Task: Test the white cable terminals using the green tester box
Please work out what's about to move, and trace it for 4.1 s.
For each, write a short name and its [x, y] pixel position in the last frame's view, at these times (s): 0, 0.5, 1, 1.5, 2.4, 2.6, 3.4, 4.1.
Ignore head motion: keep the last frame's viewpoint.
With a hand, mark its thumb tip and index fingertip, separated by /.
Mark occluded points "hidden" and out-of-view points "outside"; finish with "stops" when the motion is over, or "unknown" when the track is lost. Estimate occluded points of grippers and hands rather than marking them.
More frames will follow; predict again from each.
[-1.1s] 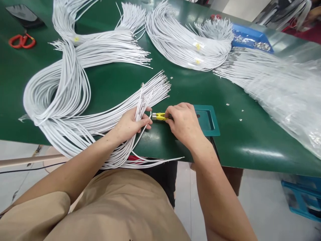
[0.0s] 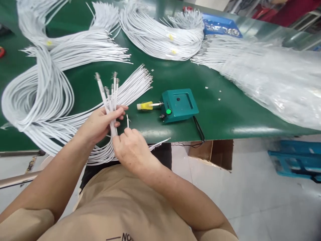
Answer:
bunch of white cables: [112, 120] [115, 130] [115, 135] [109, 134] [108, 134] [106, 133] [106, 132] [109, 132]
left hand: [126, 111]/[126, 111] [129, 129]/[131, 121] [128, 138]/[130, 125] [127, 131]/[114, 130] [125, 130]/[114, 131] [124, 129]/[114, 131] [122, 129]/[111, 131] [127, 129]/[120, 129]
right hand: [122, 143]/[120, 146] [133, 122]/[130, 126] [125, 126]/[124, 128] [129, 122]/[128, 124] [128, 126]/[128, 121] [127, 127]/[127, 123] [126, 131]/[130, 127] [126, 126]/[127, 125]

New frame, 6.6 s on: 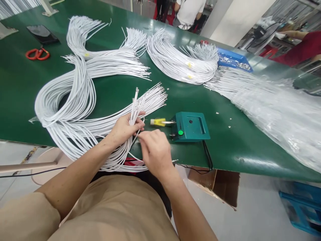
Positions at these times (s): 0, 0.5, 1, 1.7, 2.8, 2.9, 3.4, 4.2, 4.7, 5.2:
bunch of white cables: [132, 127] [124, 132] [122, 145] [121, 146] [122, 149] [121, 149] [119, 144] [134, 134] [137, 129] [136, 130]
left hand: [146, 124]/[146, 115] [139, 130]/[141, 125] [135, 138]/[140, 139] [139, 141]/[134, 136] [141, 142]/[130, 144] [140, 143]/[129, 144] [137, 139]/[126, 140] [150, 131]/[152, 122] [153, 125]/[151, 118] [152, 127]/[149, 119]
right hand: [143, 139]/[138, 138] [129, 154]/[127, 156] [139, 132]/[141, 140] [133, 138]/[137, 137] [143, 135]/[140, 130] [140, 136]/[141, 135] [147, 135]/[143, 137] [163, 123]/[161, 118] [169, 122]/[165, 124] [159, 124]/[155, 123]

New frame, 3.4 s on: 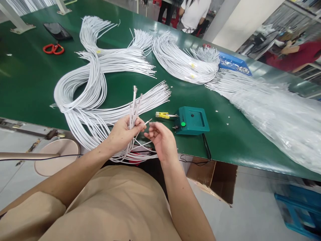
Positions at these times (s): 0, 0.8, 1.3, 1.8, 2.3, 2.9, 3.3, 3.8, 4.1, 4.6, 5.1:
bunch of white cables: [131, 129] [142, 123] [145, 120] [143, 121] [137, 124] [135, 131] [136, 131] [137, 131] [135, 130] [135, 132] [137, 129]
left hand: [147, 126]/[137, 126] [157, 120]/[158, 113] [159, 116]/[157, 111] [158, 118]/[155, 112] [151, 118]/[151, 115] [150, 124]/[150, 120] [152, 127]/[151, 123] [153, 127]/[150, 133] [152, 126]/[148, 128] [150, 124]/[150, 118] [152, 124]/[154, 115]
right hand: [155, 122]/[152, 124] [168, 115]/[167, 111] [173, 115]/[169, 116] [166, 114]/[161, 114] [142, 143]/[140, 146] [149, 121]/[150, 126] [155, 118]/[152, 122] [157, 114]/[152, 117] [155, 120]/[152, 121] [154, 122]/[151, 125] [153, 118]/[151, 125]

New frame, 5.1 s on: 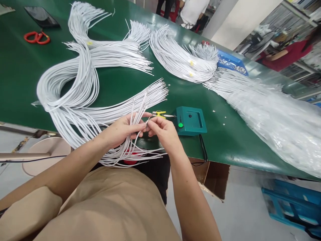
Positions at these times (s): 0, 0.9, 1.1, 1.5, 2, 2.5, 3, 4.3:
bunch of white cables: [131, 131] [140, 120] [140, 121] [136, 123] [129, 127] [123, 132] [127, 135] [127, 134]
left hand: [148, 125]/[150, 116] [154, 116]/[153, 109] [154, 118]/[153, 110] [151, 117]/[149, 109] [144, 123]/[145, 121] [139, 124]/[141, 120] [147, 135]/[141, 122] [144, 129]/[142, 132]
right hand: [149, 119]/[147, 126] [170, 114]/[165, 117] [168, 114]/[165, 114] [140, 134]/[138, 136] [140, 138]/[140, 143] [144, 123]/[145, 127] [144, 125]/[145, 127] [148, 124]/[146, 122]

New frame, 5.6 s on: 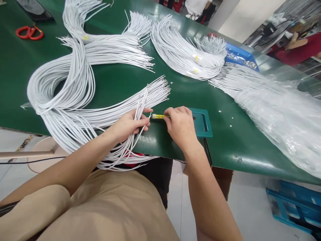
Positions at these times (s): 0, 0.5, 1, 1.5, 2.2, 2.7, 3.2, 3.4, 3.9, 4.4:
bunch of white cables: [134, 126] [138, 122] [137, 123] [124, 128] [122, 136] [123, 142] stops
left hand: [152, 120]/[152, 112] [154, 120]/[153, 112] [152, 121]/[150, 111] [140, 115]/[141, 115] [137, 135]/[135, 128] [142, 143]/[131, 138] [141, 139]/[131, 139] [140, 138]/[129, 139] [138, 138]/[128, 139] [139, 137]/[132, 137]
right hand: [166, 116]/[164, 115] [172, 116]/[166, 119] [155, 125]/[152, 126] [122, 148]/[131, 149] [128, 145]/[128, 154] [143, 126]/[145, 127] [142, 131]/[141, 132] [145, 130]/[144, 135] [145, 131]/[142, 130] [147, 128]/[143, 127]

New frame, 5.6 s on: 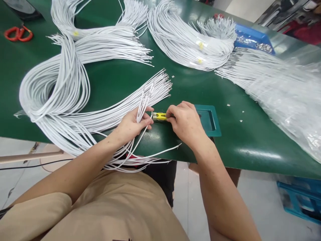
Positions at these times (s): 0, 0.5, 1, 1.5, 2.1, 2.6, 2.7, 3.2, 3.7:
bunch of white cables: [137, 124] [138, 125] [131, 128] [122, 135] [115, 143] [116, 143] [114, 145] stops
left hand: [153, 120]/[153, 111] [153, 122]/[153, 113] [149, 122]/[149, 112] [141, 130]/[142, 120] [131, 131]/[136, 127] [133, 136]/[130, 131] [135, 140]/[127, 134] [137, 142]/[128, 139] [136, 139]/[127, 138]
right hand: [173, 116]/[168, 119] [171, 116]/[167, 116] [141, 140]/[137, 140] [130, 156]/[132, 161] [138, 127]/[139, 130] [133, 129]/[136, 132] [130, 132]/[134, 134] [139, 130]/[142, 129] [140, 133]/[141, 139]

